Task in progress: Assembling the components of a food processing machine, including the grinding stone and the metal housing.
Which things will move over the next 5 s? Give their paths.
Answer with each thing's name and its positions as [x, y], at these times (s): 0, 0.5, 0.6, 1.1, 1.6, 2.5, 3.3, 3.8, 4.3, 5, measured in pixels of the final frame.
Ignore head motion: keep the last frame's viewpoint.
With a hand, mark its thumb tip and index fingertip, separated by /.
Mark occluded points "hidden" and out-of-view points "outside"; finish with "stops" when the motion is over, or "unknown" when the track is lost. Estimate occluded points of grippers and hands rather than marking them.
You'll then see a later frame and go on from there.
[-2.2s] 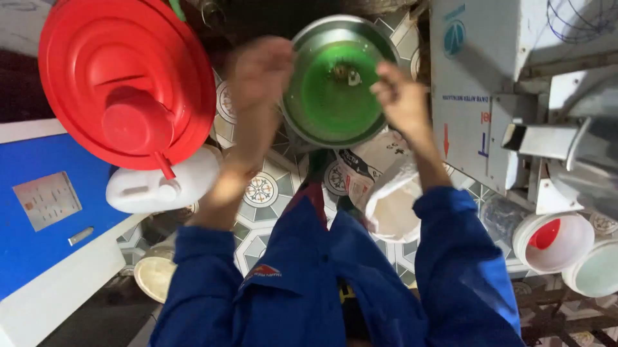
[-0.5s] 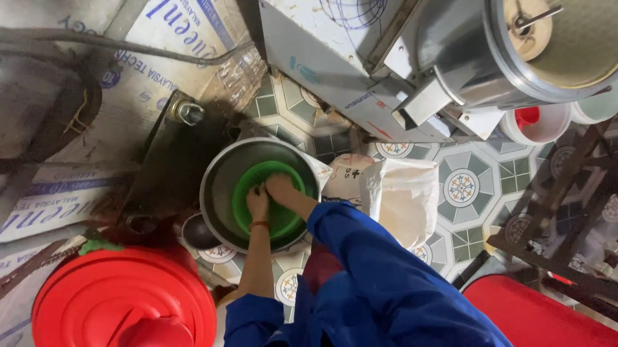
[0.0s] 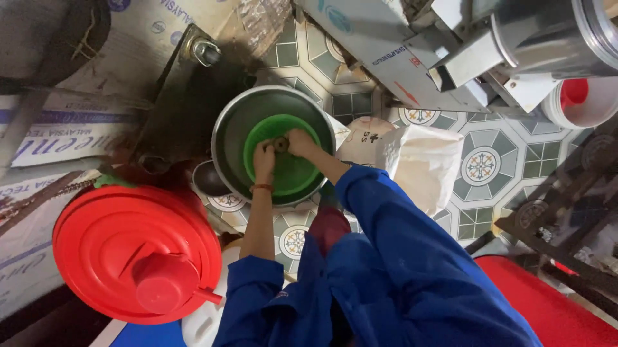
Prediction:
grooved brass feed screw: [280, 145] [285, 158] [297, 162] [431, 205] [498, 162] outside outside outside outside outside
large flat metal washer: hidden hidden hidden [471, 205] [586, 219] outside outside outside stops
small metal washer: hidden hidden hidden hidden [580, 202] hidden hidden hidden outside outside
left hand: [270, 146]/[268, 141] [281, 143]/[283, 143] [293, 151]/[298, 140] [435, 195]/[437, 192] [579, 230]/[563, 227] outside outside outside outside outside
right hand: [291, 150]/[285, 141] [291, 167]/[287, 161] [303, 173]/[297, 163] [468, 197]/[466, 183] [577, 200]/[584, 189] outside outside outside outside outside

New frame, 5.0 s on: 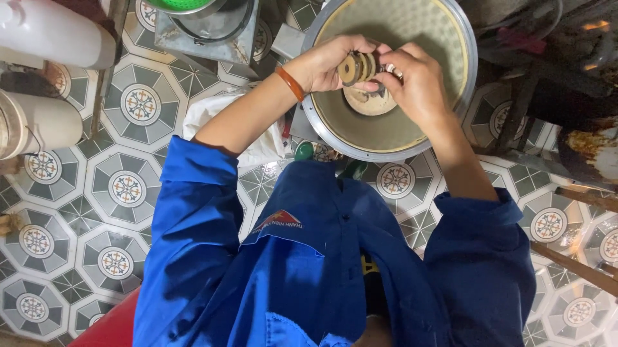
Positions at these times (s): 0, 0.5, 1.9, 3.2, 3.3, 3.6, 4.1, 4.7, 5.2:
grooved brass feed screw: [357, 67] [382, 58] [379, 77] [380, 80] [380, 82] [382, 82] [385, 83] [380, 84] [382, 77]
small metal washer: [390, 69] [432, 67] hidden hidden hidden hidden hidden hidden hidden
left hand: [373, 48]/[389, 53] [376, 61]/[392, 36] [354, 54]/[371, 59] [370, 48]/[367, 59] [364, 46]/[366, 53] [358, 48]/[369, 54] [351, 55]/[357, 65] [373, 63]/[374, 72] [385, 87]/[389, 74]
right hand: [378, 75]/[380, 58] [427, 71]/[434, 66] [397, 88]/[402, 74] [386, 97]/[398, 96] [387, 98]/[397, 98] [393, 101]/[398, 101] [390, 100]/[399, 105] [384, 99]/[395, 110] [411, 91]/[404, 88]

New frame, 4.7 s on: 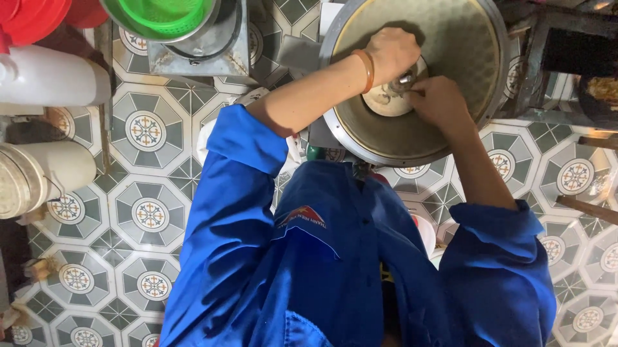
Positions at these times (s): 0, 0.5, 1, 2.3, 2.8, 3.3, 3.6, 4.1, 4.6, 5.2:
grooved brass feed screw: [403, 80] [409, 76] [403, 74] [399, 78] [402, 77] [416, 72] [411, 78] stops
left hand: [390, 58]/[392, 66] [414, 87]/[416, 72] [408, 83]/[392, 80] [408, 92]/[392, 72] [407, 92]/[397, 78] [437, 82]/[406, 58] [428, 82]/[402, 68] [424, 87]/[400, 70] [422, 85]/[397, 76] [429, 82]/[402, 70]
right hand: [411, 96]/[426, 106] [446, 88]/[436, 85] [554, 93]/[541, 84] [508, 56]/[497, 57] [497, 58]/[491, 57] [503, 32]/[491, 30] [495, 26]/[486, 25] [498, 24]/[488, 23] [506, 35]/[495, 33] [494, 38]/[484, 37]

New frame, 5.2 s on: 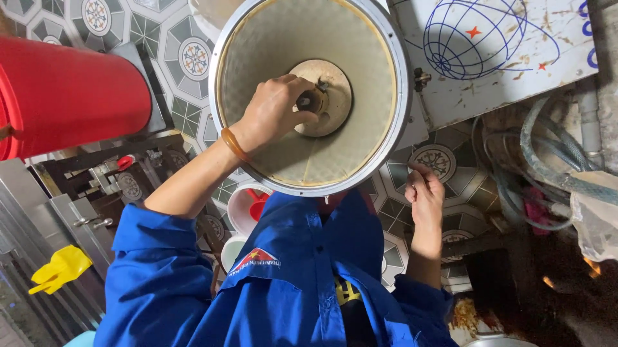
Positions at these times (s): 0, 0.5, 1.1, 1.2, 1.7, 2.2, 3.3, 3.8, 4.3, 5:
small metal washer: hidden hidden [393, 183] [393, 184] [402, 180] [349, 178] [288, 106] [267, 111] hidden hidden
shiny steel nut: hidden hidden hidden hidden hidden hidden hidden [308, 106] [255, 122] [275, 101]
left hand: [314, 121]/[310, 88] [313, 122]/[309, 88] [320, 113]/[305, 89] [319, 114]/[304, 89] [319, 113]/[305, 88] [277, 147]/[283, 137] [252, 81]/[252, 76] [258, 100]/[252, 89] [253, 134]/[261, 112] [263, 125]/[267, 98]
right hand: [414, 173]/[411, 164] [424, 165]/[425, 153] [401, 183]/[399, 173] [400, 184]/[398, 173] [406, 181]/[404, 169] [362, 164]/[363, 163] [301, 94]/[300, 95] [300, 78]/[295, 67] [261, 106]/[270, 61] [288, 106]/[292, 92]

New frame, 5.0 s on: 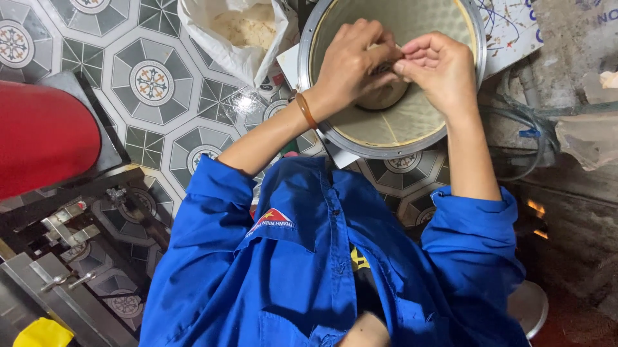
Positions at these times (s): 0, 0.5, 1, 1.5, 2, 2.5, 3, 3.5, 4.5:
shiny steel nut: [397, 60] [382, 73] hidden hidden hidden hidden hidden hidden hidden
left hand: [406, 75]/[398, 54] [353, 41]/[354, 35] [367, 52]/[369, 53] [367, 52]/[354, 37] [342, 27]/[341, 21] [334, 21]/[329, 16] [330, 28]/[324, 23] [347, 31]/[342, 23] [380, 44]/[381, 42]
right hand: [394, 69]/[403, 53] [384, 76]/[381, 64] [366, 78]/[367, 86] [355, 45]/[350, 53] [352, 31]/[347, 32] [348, 24]/[341, 26] [343, 16]/[336, 21] [337, 8]/[329, 12] [368, 57]/[367, 55]

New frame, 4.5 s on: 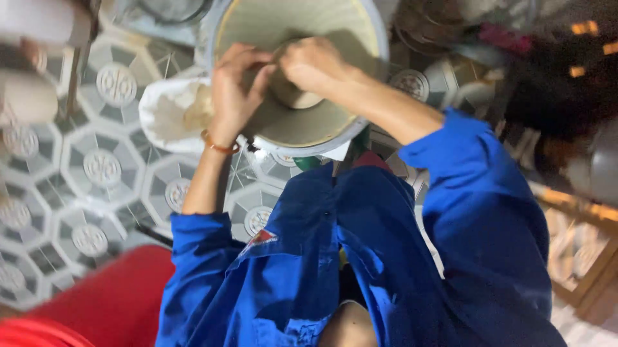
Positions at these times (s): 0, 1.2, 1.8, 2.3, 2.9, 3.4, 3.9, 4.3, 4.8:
left hand: [272, 63]/[273, 60] [291, 76]/[289, 73] [292, 74]/[292, 67] [291, 84]/[289, 68] [284, 100]/[286, 65] [291, 102]/[284, 60] [297, 102]/[287, 56] [297, 90]/[281, 53] [302, 91]/[282, 44]
right hand: [287, 67]/[287, 65] [309, 74]/[316, 57] [306, 70]/[305, 59] [313, 74]/[301, 57] [319, 79]/[296, 43] [321, 75]/[296, 38] [320, 74]/[295, 40] [323, 75]/[305, 58] [326, 79]/[307, 58]

